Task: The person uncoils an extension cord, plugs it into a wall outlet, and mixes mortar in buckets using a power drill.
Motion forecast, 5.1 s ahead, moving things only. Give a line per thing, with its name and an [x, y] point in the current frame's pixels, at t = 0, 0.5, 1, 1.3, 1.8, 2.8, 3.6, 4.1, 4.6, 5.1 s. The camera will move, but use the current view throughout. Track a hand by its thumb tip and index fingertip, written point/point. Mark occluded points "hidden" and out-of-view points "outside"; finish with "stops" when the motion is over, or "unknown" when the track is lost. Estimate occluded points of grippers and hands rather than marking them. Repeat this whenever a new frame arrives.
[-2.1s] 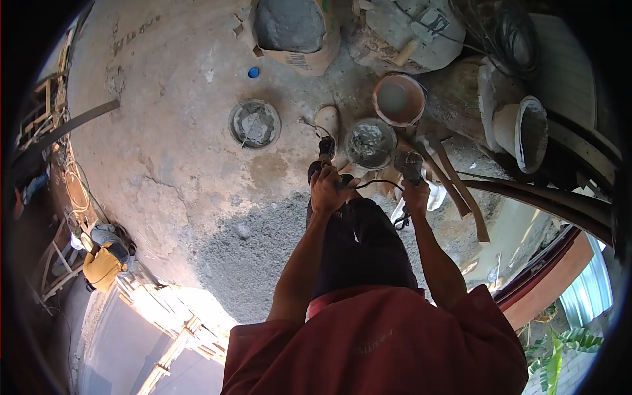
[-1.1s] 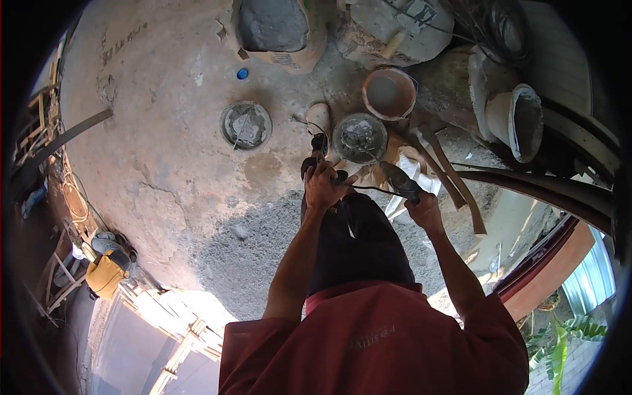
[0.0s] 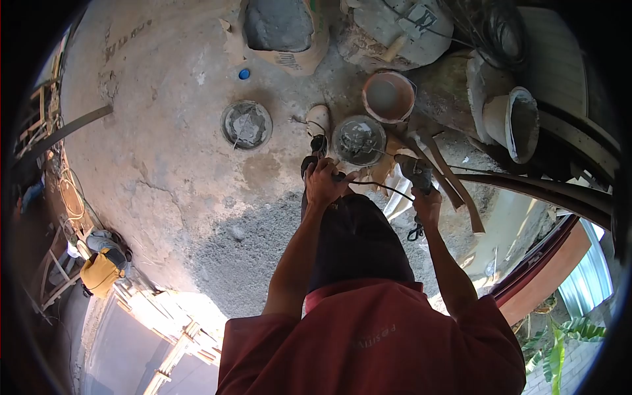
power drill with mixing rod: [416, 172] [392, 171] [391, 180] [385, 168] [384, 169] [374, 154] [371, 160] [368, 152] [367, 161] [376, 170]
black drill cord with plug: [370, 183] [366, 185] [364, 186] [361, 180] [359, 179] [353, 171] [352, 169] [351, 165] [351, 180] [355, 190]
left hand: [354, 173]/[335, 172] [351, 178]/[333, 173] [352, 175]/[334, 172] [350, 173]/[330, 171] [350, 175]/[331, 174] [349, 170]/[331, 170] [344, 169]/[329, 170] [342, 168]/[330, 170] [347, 172]/[330, 171] [350, 175]/[331, 175]
right hand: [416, 186]/[416, 190] [393, 186]/[397, 177] [399, 198]/[401, 180] [392, 184]/[392, 170] [390, 185]/[392, 174] [378, 170]/[381, 164] [376, 176]/[379, 172] [372, 167]/[374, 154] [383, 174]/[382, 162] [383, 188]/[386, 178]

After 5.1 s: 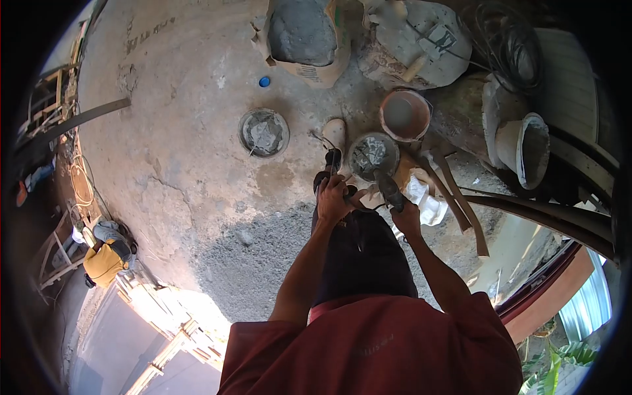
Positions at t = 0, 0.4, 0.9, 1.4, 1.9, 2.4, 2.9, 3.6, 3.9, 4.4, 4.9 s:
power drill with mixing rod: [388, 189] [414, 186] [412, 169] [393, 186] [404, 185] [404, 174] [392, 193] [399, 208] [384, 199] [418, 190] [399, 178]
black drill cord with plug: [367, 207] [373, 201] [372, 191] [373, 196] [372, 195] [367, 193] [367, 201] [371, 209] [364, 206] [373, 200] [374, 196]
right hand: [394, 207]/[397, 197] [409, 199]/[410, 204] [405, 177]/[405, 186] [410, 195]/[406, 179] [408, 204]/[412, 198] [397, 182]/[396, 188] [393, 210]/[398, 207] [403, 229]/[408, 226] [391, 215]/[395, 208] [412, 202]/[411, 206] [404, 192]/[408, 181]

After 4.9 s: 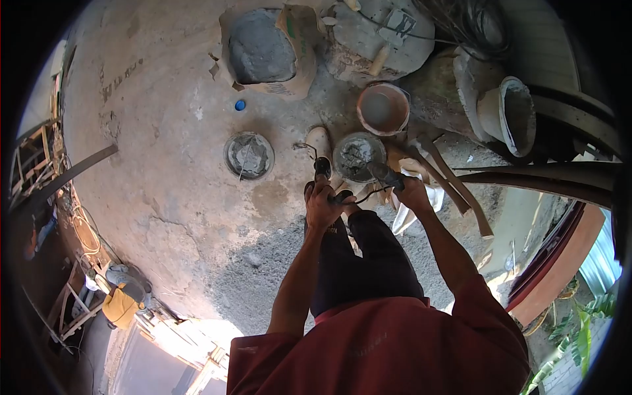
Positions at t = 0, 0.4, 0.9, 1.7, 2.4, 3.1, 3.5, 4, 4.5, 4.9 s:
power drill with mixing rod: [385, 175] [413, 135] [428, 126] stops
black drill cord with plug: [363, 198] [389, 214] [399, 220] [485, 189] [472, 204] [404, 162] [395, 33] [427, 32] [470, 55] [485, 71]
extension cord with beige socket: [353, 4] [353, 4] [353, 4] [353, 4] [353, 4] [353, 4] [354, 5] [356, 25] [445, 52] [449, 61]
left hand: [350, 198]/[333, 193] [380, 219]/[374, 214] [391, 233]/[389, 221] [491, 203]/[479, 196] [419, 13]/[423, 14] [319, 65]/[315, 57] [353, 13]/[365, 5] [369, 25]/[364, 29] [460, 35]/[457, 46] [467, 47]/[461, 55]
right hand: [394, 188]/[396, 176] [418, 143]/[424, 138] [434, 121]/[433, 123] [469, 142]/[460, 143] [474, 288]/[467, 293] [485, 252]/[493, 247] [407, 52]/[423, 54] [425, 33]/[420, 39] [476, 56]/[458, 65] [484, 69]/[482, 74]

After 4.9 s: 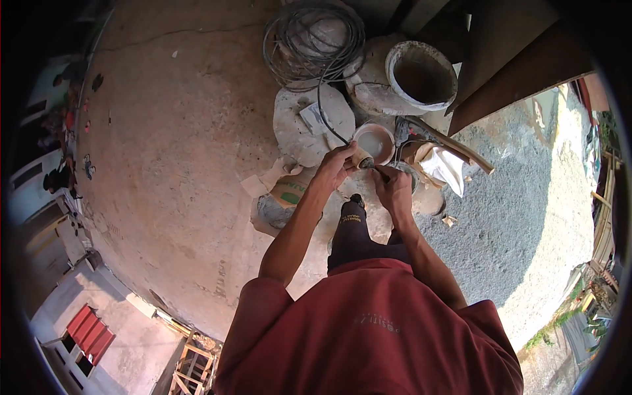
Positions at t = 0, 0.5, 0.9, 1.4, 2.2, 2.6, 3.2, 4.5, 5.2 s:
power drill with mixing rod: [401, 129] [401, 129] [401, 129] [402, 130] [450, 197] [512, 236] [475, 232] [420, 192] [420, 195]
black drill cord with plug: [375, 167] [355, 163] [352, 155] [324, 215] [394, 246] [422, 225] [458, 202] [433, 211] [433, 211]
extension cord with beige socket: [360, 157] [347, 156] [340, 141] [297, 176] [355, 242] [372, 189] [446, 171] hidden hidden
left hand: [354, 140]/[358, 142] [344, 143]/[348, 145] [337, 126]/[333, 126] [298, 160]/[301, 157] [360, 229]/[355, 231] [376, 178]/[364, 175] [444, 152]/[430, 138] [441, 252]/[420, 259] [439, 248]/[418, 258]
right hand: [374, 170]/[376, 168] [360, 164]/[362, 164] [360, 150]/[364, 148] [399, 127]/[412, 122] [458, 210]/[464, 205] [520, 258]/[524, 252] [487, 248]/[492, 241] [429, 199]/[432, 189] [429, 199]/[430, 191]

